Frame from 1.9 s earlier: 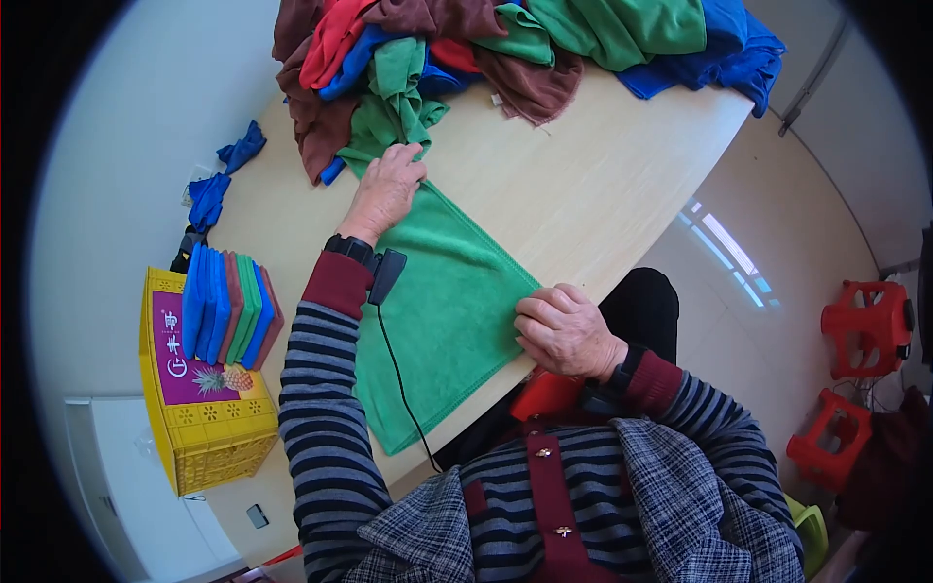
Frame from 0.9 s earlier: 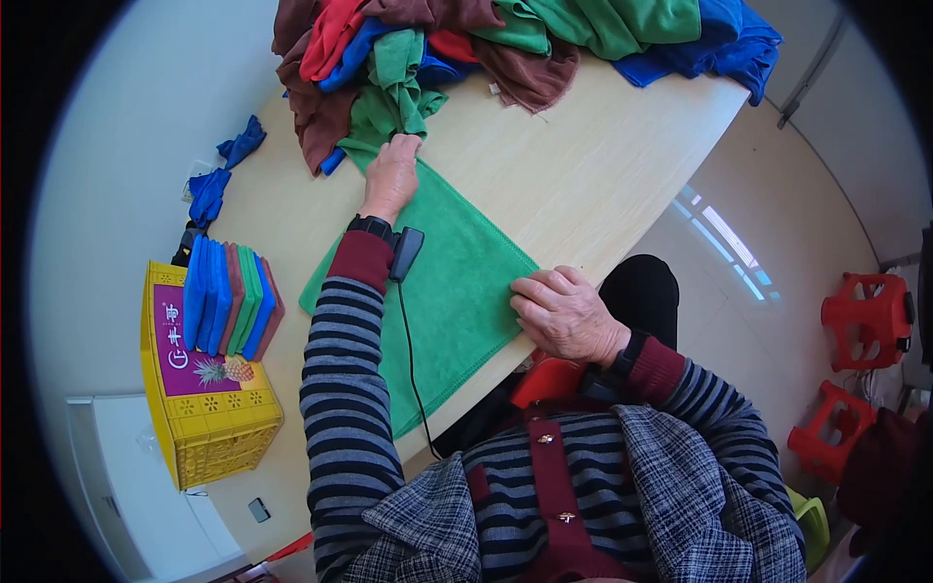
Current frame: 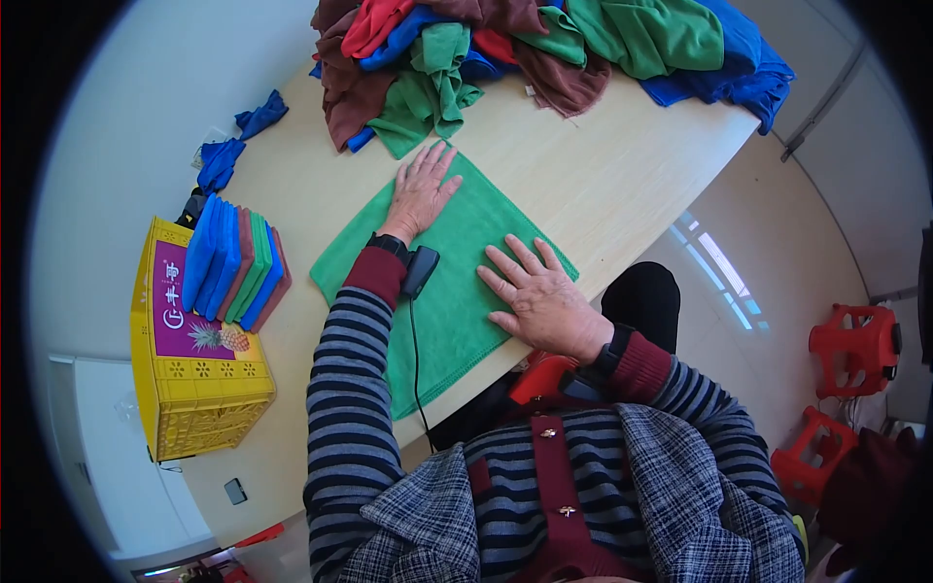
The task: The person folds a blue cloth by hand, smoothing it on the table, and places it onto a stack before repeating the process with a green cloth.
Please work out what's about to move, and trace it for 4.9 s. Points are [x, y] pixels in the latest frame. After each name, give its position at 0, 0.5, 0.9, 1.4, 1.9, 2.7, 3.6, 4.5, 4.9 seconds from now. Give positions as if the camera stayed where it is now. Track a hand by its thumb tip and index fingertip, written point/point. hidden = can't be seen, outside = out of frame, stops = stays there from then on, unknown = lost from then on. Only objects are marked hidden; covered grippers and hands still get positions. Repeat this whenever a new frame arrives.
green cloth: [440, 268] [440, 268] [440, 268] [440, 268] [440, 268] [440, 268] [431, 291] stops
right hand: [491, 317]/[484, 270] [494, 318]/[484, 272] [495, 316]/[484, 270] [496, 317]/[484, 273] [407, 307]/[397, 266] [487, 360]/[475, 334] [487, 300]/[474, 257] [443, 352]/[425, 308] [484, 287]/[480, 239]

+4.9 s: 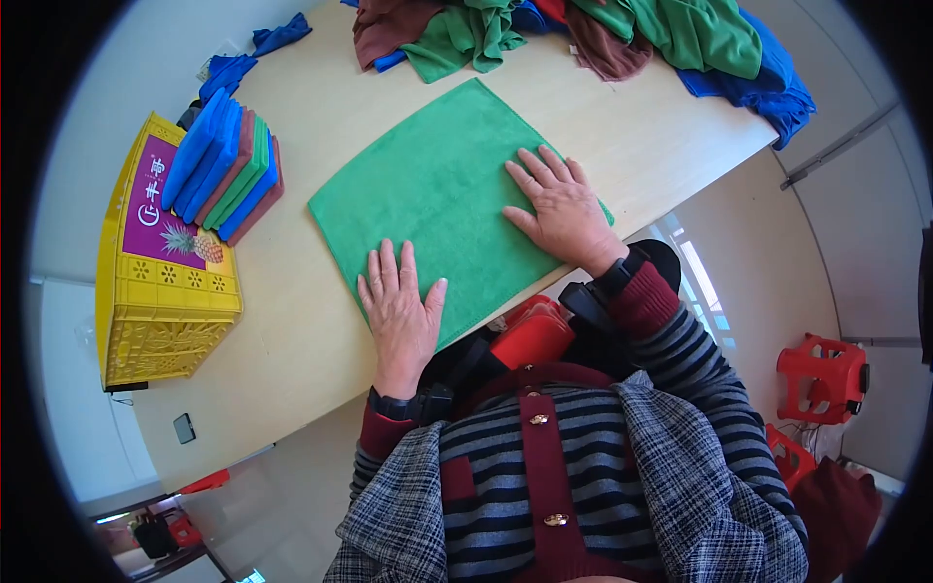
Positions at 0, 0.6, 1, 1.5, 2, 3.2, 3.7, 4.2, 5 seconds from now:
left hand: [440, 282]/[402, 245] [419, 294]/[392, 251] [417, 284]/[389, 243] [408, 305]/[379, 267] [411, 240]/[385, 199] [361, 189]/[337, 167] [350, 194]/[323, 174] [424, 295]/[399, 257] [405, 314]/[373, 278]
right hand: [507, 213]/[511, 164] [507, 229]/[516, 177] [460, 256]/[457, 203] [543, 210]/[547, 161] [441, 219]/[442, 166] [440, 126]/[450, 91] [514, 110]/[528, 80] [426, 298]/[419, 246] [552, 216]/[559, 169]

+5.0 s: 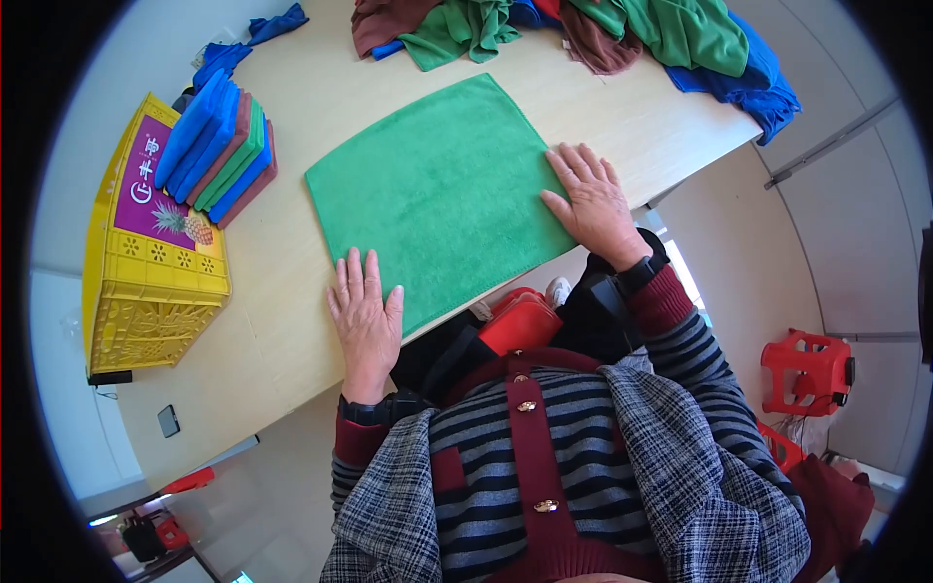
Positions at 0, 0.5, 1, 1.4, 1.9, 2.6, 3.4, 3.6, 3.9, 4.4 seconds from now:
green cloth: [445, 192] [445, 192] [445, 192] [445, 192] [445, 192] [444, 217] [426, 203] [426, 201] [425, 200] [430, 209]
left hand: [398, 290]/[367, 254] [390, 190]/[370, 155] [373, 164]/[349, 140] [340, 188]/[313, 170] [440, 268]/[413, 228] [401, 344]/[396, 300] [327, 229]/[321, 228] [328, 218]/[319, 211] [327, 256]/[304, 228] [346, 302]/[311, 276]
right hand: [544, 195]/[552, 152] [400, 168]/[399, 126] [432, 120]/[437, 89] [499, 114]/[507, 86] [439, 259]/[431, 209] [563, 254]/[539, 209] [504, 134]/[507, 137] [497, 128]/[503, 125] [528, 148]/[530, 124] [544, 188]/[534, 154]

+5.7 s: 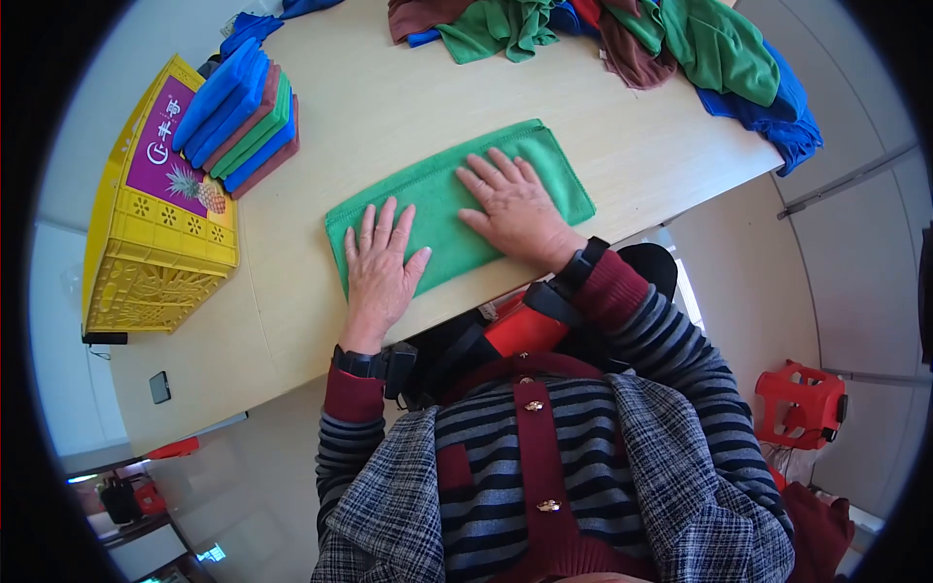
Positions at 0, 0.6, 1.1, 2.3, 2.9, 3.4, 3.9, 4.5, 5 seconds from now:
left hand: [426, 254]/[406, 212] [391, 253]/[352, 223] [384, 265]/[341, 241] unknown
right hand: [462, 214]/[463, 168] [509, 181]/[520, 138] [507, 188]/[510, 143] [523, 178]/[529, 136] [530, 178]/[537, 136] [444, 267]/[434, 217] [514, 208]/[515, 163] [490, 198]/[493, 154] [508, 176]/[519, 132]

